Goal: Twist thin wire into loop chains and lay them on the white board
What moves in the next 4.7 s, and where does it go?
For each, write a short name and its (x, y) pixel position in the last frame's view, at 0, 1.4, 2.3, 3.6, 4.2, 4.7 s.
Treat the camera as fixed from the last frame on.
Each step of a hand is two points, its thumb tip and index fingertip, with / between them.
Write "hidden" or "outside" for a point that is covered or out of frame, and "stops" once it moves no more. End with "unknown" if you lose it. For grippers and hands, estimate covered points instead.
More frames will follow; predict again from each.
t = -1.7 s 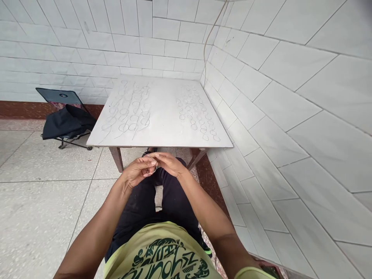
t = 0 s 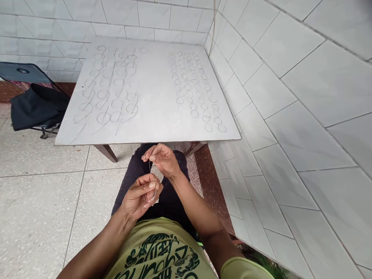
thin wire loop: (153, 180) (159, 156) (154, 148) (154, 152) (153, 152) (155, 148)
left hand: (155, 184)/(154, 190) (158, 157)/(153, 164) (147, 144)/(149, 141) (149, 145)/(144, 156) (145, 142)/(146, 152) (152, 144)/(148, 156)
right hand: (151, 159)/(155, 158) (156, 141)/(156, 142) (159, 149)/(158, 155) (159, 153)/(162, 158) stops

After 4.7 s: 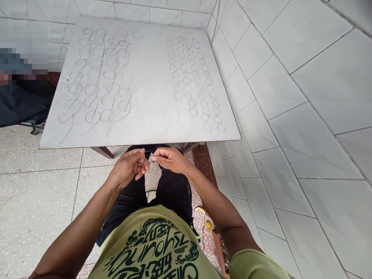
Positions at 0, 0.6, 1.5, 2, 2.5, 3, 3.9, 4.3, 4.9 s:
thin wire loop: (148, 153) (149, 151) (147, 154) (144, 151) (146, 154) (148, 154) (149, 160) (149, 166) (150, 160)
left hand: (145, 150)/(141, 162) (141, 149)/(138, 164) (141, 156)/(148, 153) (138, 157)/(142, 153) (142, 160)/(145, 158) (151, 164)/(152, 160) (151, 167)/(151, 171) (150, 170)/(150, 174) (140, 160)/(147, 163)
right hand: (152, 159)/(155, 163) (161, 151)/(157, 162) (159, 154)/(155, 164) (156, 156)/(153, 168) (156, 158)/(154, 169) (157, 160)/(151, 169) (153, 159)/(152, 162) (151, 163)/(151, 166) (157, 158)/(157, 156)

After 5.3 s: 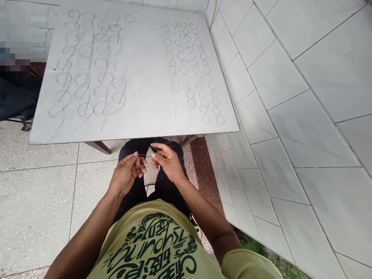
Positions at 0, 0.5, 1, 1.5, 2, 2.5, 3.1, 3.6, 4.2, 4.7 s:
thin wire loop: (147, 154) (145, 155) (145, 155) (150, 155) (167, 146) (182, 120) (193, 112) stops
left hand: (139, 153)/(137, 165) (141, 155)/(139, 167) (139, 155)/(142, 166) (141, 155)/(147, 163) (158, 152)/(160, 150) (177, 119)/(179, 122) (190, 115)/(190, 113) (189, 127)/(189, 123) (142, 165)/(147, 162) (144, 127)/(148, 120)
right hand: (153, 154)/(151, 146) (152, 157)/(148, 151) (151, 157)/(150, 149) (163, 149)/(157, 153) (176, 135)/(171, 141) (206, 128)/(197, 134) (194, 144)/(188, 149) (208, 137)/(200, 137) (161, 93)/(157, 95) (143, 47)/(135, 26)

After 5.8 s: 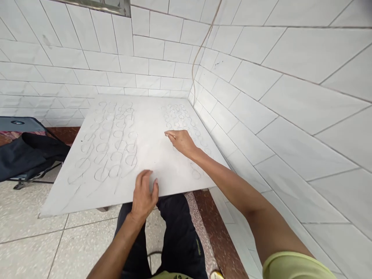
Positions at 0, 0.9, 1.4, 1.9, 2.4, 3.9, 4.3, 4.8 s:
thin wire loop: (164, 136) (165, 195) (168, 198) (174, 203) (175, 207) (178, 245) (177, 256) (175, 227)
left hand: (156, 182)/(155, 171) (156, 192)/(156, 185) (164, 195)/(165, 191) (169, 200)/(168, 197) (174, 205)/(170, 201) (178, 244)/(175, 243) (177, 251)/(173, 257) (171, 236)/(170, 240)
right hand: (167, 135)/(164, 139) (175, 187)/(179, 171) (172, 192)/(166, 191) (175, 193)/(169, 192) (173, 200)/(167, 200) (186, 214)/(184, 225) (182, 215)/(185, 231) (179, 211)/(171, 209)

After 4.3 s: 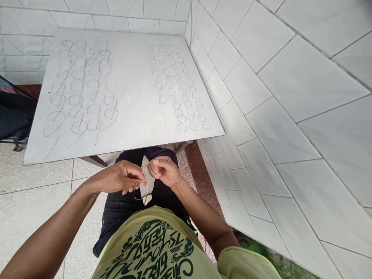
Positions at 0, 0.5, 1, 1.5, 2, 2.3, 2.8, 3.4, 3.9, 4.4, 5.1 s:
thin wire loop: (141, 186) (146, 168) (149, 162) (151, 162) (151, 158) (152, 157) (146, 158) (148, 167) (147, 161) (151, 162) (146, 170)
left hand: (146, 185)/(144, 189) (146, 176)/(146, 179) (150, 167)/(148, 171) (150, 170)/(149, 172) (145, 158)/(149, 157) (150, 163)/(151, 158) (143, 160)/(146, 161) (147, 169)/(148, 173) (144, 164)/(147, 165) (149, 168)/(148, 164) (143, 169)/(146, 170)
right hand: (155, 160)/(158, 172) (154, 158)/(149, 157) (156, 155)/(152, 158) (154, 159)/(152, 164) (160, 154)/(156, 158) (159, 155)/(155, 158) (156, 158)/(153, 162) (157, 165)/(149, 159) (153, 163)/(150, 164) (155, 164)/(155, 171) (150, 174)/(149, 178)

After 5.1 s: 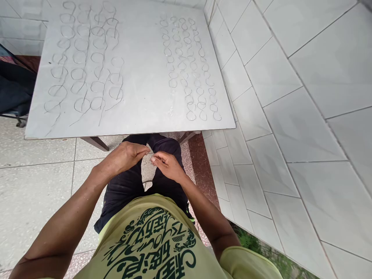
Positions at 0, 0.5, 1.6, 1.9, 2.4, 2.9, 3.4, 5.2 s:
left hand: (147, 154)/(150, 155) (144, 150)/(146, 149) (141, 160)/(147, 160) (138, 158)/(148, 154) (134, 154)/(142, 144) (139, 158)/(147, 150) (140, 154)/(143, 151) (144, 165)/(149, 164)
right hand: (154, 159)/(152, 163) (151, 156)/(148, 163) (149, 159)/(150, 166) (149, 159)/(150, 165) (151, 155)/(151, 162) (150, 155)/(151, 162) (152, 151)/(150, 157) (156, 152)/(147, 150)

